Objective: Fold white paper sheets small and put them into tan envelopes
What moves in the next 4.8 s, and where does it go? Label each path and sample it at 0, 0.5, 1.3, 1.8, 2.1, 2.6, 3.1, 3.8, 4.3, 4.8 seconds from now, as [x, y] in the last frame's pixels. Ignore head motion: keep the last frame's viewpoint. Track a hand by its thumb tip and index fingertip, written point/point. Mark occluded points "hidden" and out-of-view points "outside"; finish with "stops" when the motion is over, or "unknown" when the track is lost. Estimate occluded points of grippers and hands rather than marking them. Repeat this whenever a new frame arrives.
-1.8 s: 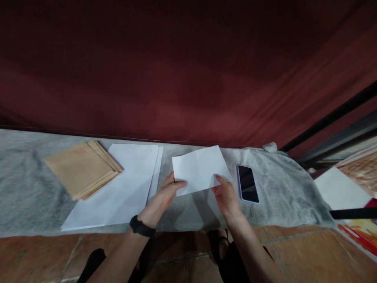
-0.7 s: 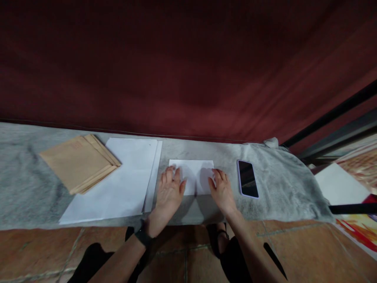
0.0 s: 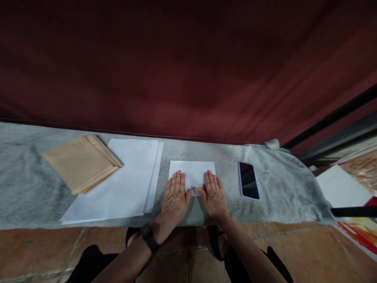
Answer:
left hand: [188, 191]/[184, 175] [189, 182]/[188, 168] [184, 176]/[181, 164] [188, 181]/[187, 166] [195, 194]/[198, 178] [200, 211]/[200, 193] [185, 182]/[190, 178] [190, 180]/[190, 168] [188, 177]/[189, 165] [183, 178]/[177, 165]
right hand: [200, 190]/[206, 174] [206, 178]/[210, 165] [198, 174]/[202, 164] [202, 174]/[206, 164] [190, 178]/[188, 168] [191, 177]/[190, 166] [190, 184]/[189, 171] [204, 182]/[197, 178] [195, 177]/[196, 166] [213, 176]/[215, 167]

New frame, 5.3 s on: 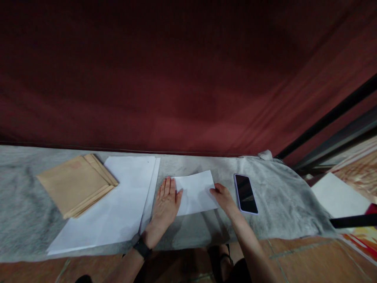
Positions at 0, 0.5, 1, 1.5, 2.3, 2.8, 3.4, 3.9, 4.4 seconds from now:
folded white paper sheet: [191, 193] [193, 177] [187, 180] [187, 179] [194, 182] [187, 186] [201, 184] [193, 193] [196, 181]
left hand: [180, 193]/[174, 180] [173, 182]/[166, 174] [174, 186]/[171, 180] [171, 186]/[169, 177] [160, 173]/[171, 176] [173, 185]/[171, 174] [178, 187]/[177, 175] [176, 190]/[174, 182] [175, 186]/[171, 180]
right hand: [211, 190]/[210, 193] [209, 190]/[208, 184] [204, 193]/[202, 188] [208, 186]/[208, 184] [210, 189]/[204, 190] [205, 198]/[197, 196] [217, 178]/[215, 177] [213, 181]/[214, 183] [219, 175]/[218, 175]

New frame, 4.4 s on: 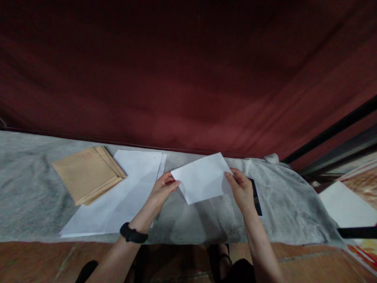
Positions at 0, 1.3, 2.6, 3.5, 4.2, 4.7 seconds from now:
folded white paper sheet: [202, 178] [191, 196] stops
left hand: [182, 182]/[178, 176] [203, 212]/[206, 199] [193, 197]/[195, 183] [190, 208]/[196, 190] [182, 208]/[181, 191] [190, 214]/[194, 195]
right hand: [226, 174]/[224, 174] [199, 193]/[193, 188] [193, 193]/[192, 181] [191, 203]/[192, 187] [203, 208]/[208, 191] [202, 206]/[206, 189]

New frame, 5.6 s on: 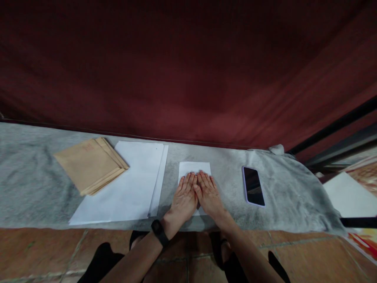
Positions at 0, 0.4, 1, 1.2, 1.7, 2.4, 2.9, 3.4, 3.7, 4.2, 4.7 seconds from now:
folded white paper sheet: [196, 186] [195, 187] [195, 190] [195, 189] [213, 159] [193, 183] stops
left hand: [194, 192]/[197, 177] [189, 182]/[189, 168] [187, 181]/[184, 168] [187, 181]/[184, 167] [177, 163]/[184, 164] [178, 180]/[176, 166] [194, 189]/[194, 176] [196, 189]/[192, 174] [197, 189]/[192, 175] [194, 188]/[195, 176] [188, 186]/[188, 173]
right hand: [196, 187]/[197, 175] [200, 180]/[203, 169] [209, 177]/[209, 173] [208, 177]/[207, 182] [215, 179]/[209, 175] [195, 190]/[197, 176] [198, 188]/[195, 175] [216, 183]/[216, 176] [217, 185]/[216, 176] [205, 181]/[203, 172] [196, 184]/[196, 172]

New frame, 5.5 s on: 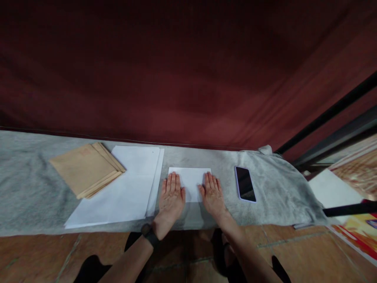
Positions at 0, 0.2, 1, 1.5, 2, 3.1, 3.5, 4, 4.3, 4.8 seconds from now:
left hand: [182, 189]/[178, 175] [188, 198]/[192, 181] [192, 190]/[194, 176] [190, 185]/[191, 174] [186, 182]/[185, 171] [187, 194]/[188, 179] [191, 200]/[193, 185] [196, 203]/[194, 187] [195, 201]/[192, 186] [188, 187]/[190, 175]
right hand: [201, 187]/[205, 175] [193, 193]/[193, 180] [198, 188]/[197, 177] [196, 183]/[195, 174] [194, 183]/[193, 173] [194, 192]/[196, 179] [196, 196]/[195, 182] [198, 196]/[198, 182] [199, 195]/[201, 181] [193, 186]/[192, 174]

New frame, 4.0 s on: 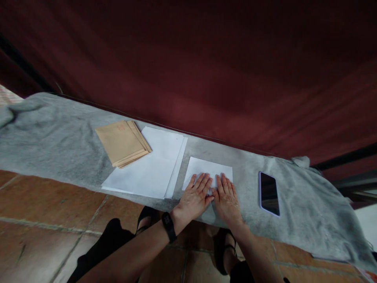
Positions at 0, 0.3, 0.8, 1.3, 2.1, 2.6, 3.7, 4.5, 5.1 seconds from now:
left hand: [213, 197]/[213, 182] [212, 195]/[211, 180] [206, 180]/[209, 168] [206, 174]/[210, 164] [200, 173]/[197, 161] [208, 189]/[209, 175] [205, 182]/[210, 171] [208, 181]/[210, 169] [204, 175]/[202, 163]
right hand: [215, 191]/[217, 177] [217, 191]/[221, 177] [212, 179]/[212, 168] [211, 175]/[213, 165] [225, 185]/[233, 173] [213, 200]/[219, 183] [211, 181]/[212, 170] [213, 181]/[216, 169] [221, 180]/[225, 170]

